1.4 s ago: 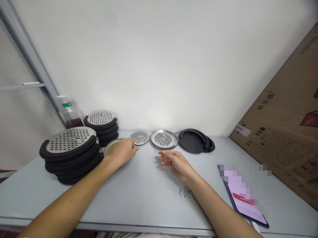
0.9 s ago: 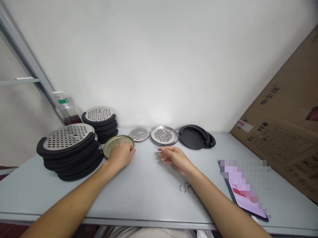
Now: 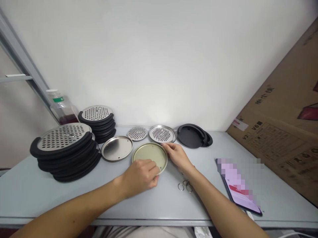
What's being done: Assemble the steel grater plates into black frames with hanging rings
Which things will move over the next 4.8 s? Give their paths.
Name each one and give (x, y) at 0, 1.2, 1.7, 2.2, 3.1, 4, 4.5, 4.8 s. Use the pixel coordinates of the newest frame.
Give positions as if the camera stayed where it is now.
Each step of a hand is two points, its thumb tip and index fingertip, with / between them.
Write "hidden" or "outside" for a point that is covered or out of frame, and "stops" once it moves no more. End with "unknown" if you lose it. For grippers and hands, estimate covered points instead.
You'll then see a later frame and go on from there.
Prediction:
pale gold round metal tray: (150, 159) (153, 168) stops
flat perforated steel disc: (137, 134) (137, 134) (137, 134) (137, 134) (139, 135) (154, 167) stops
left hand: (154, 171)/(153, 175) (148, 190)/(154, 154) (150, 191)/(152, 149) (144, 152)/(143, 144) (141, 145)/(144, 141) (154, 178)/(161, 176) (155, 183)/(164, 177) (156, 183)/(162, 177)
right hand: (162, 144)/(159, 147) (162, 183)/(158, 150) (161, 190)/(155, 151) (160, 189)/(154, 152) (160, 192)/(153, 157) (164, 155)/(160, 150) (163, 157)/(159, 151) (162, 161)/(158, 152)

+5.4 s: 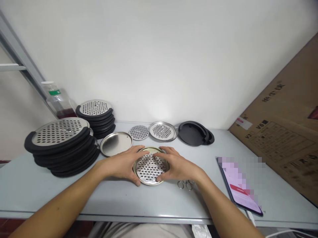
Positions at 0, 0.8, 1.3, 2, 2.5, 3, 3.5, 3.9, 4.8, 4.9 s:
left hand: (137, 186)/(150, 152) (138, 187)/(150, 156) (139, 189)/(149, 158) (142, 188)/(150, 158) (141, 184)/(150, 157) (142, 183)/(149, 157) (143, 176)/(147, 156) (144, 176)/(147, 155) (146, 181)/(150, 158) (146, 180)/(150, 158)
right hand: (159, 184)/(153, 155) (160, 182)/(156, 157) (163, 184)/(158, 159) (162, 182)/(158, 157) (161, 180)/(156, 153) (161, 179)/(154, 150) (159, 176)/(154, 150) (160, 161)/(159, 144) (169, 139)/(166, 139) (170, 137)/(166, 137)

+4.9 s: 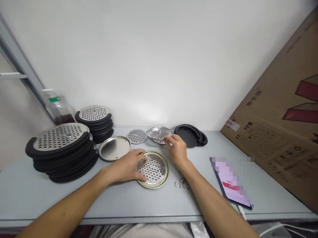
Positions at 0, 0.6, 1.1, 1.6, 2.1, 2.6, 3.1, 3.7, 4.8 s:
rimmed perforated steel plate: (160, 134) (161, 131) (155, 154) (154, 162) (153, 168) stops
left hand: (145, 182)/(148, 160) (142, 174)/(143, 144) (144, 171)/(144, 135) (141, 178)/(147, 149) (142, 186)/(149, 157) (141, 184)/(147, 158) (142, 184)/(148, 156) (147, 189)/(154, 159) (146, 187)/(154, 159)
right hand: (166, 140)/(163, 140) (175, 137)/(177, 133) (170, 146)/(167, 144) (168, 177)/(161, 150) (168, 186)/(162, 158) (166, 188)/(160, 159) (166, 189)/(161, 160) (165, 187)/(159, 157) (180, 165)/(176, 164)

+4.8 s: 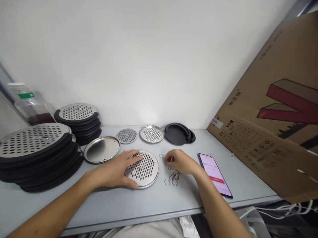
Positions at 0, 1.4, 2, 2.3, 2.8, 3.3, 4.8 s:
small metal hanging ring: (166, 161) (162, 152) (161, 155) (161, 157) (162, 152) (149, 147) (146, 151)
left hand: (135, 188)/(143, 158) (162, 157)/(161, 155) (160, 160)/(158, 155) (160, 160)/(159, 156) (162, 153)/(161, 152) (149, 146)/(149, 148) (145, 151)/(148, 151)
right hand: (169, 163)/(166, 162) (165, 153)/(164, 151) (163, 152)/(164, 151) (165, 158)/(163, 158) (164, 153)/(161, 151) (152, 146)/(150, 145) (148, 154)/(142, 154)

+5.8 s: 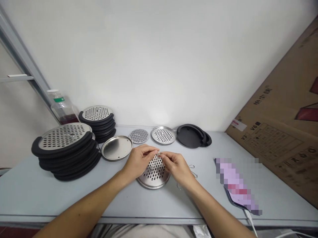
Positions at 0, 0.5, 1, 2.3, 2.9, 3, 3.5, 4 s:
right hand: (160, 155)/(163, 165) (164, 150)/(160, 150) (165, 151)/(160, 151) (159, 157)/(155, 159) (159, 156)/(158, 163) (160, 156)/(158, 163) (162, 153)/(158, 152) (164, 152)/(161, 147)

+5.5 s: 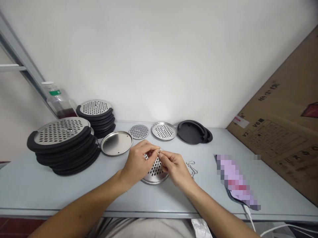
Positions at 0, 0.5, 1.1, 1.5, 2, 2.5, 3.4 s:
small metal hanging ring: (160, 151) (157, 152) (155, 152) (159, 151) (161, 148) (160, 148) (170, 156)
left hand: (157, 150)/(161, 151) (156, 154)/(160, 151) (157, 144)/(158, 144) (159, 149)/(162, 149) (156, 146)/(156, 147) (157, 149)/(159, 147) (158, 165)/(161, 146)
right hand: (159, 153)/(163, 165) (159, 154)/(160, 166) (157, 155)/(154, 160) (157, 154)/(154, 157) (165, 146)/(163, 149) (159, 153)/(159, 143) (175, 154)/(173, 158)

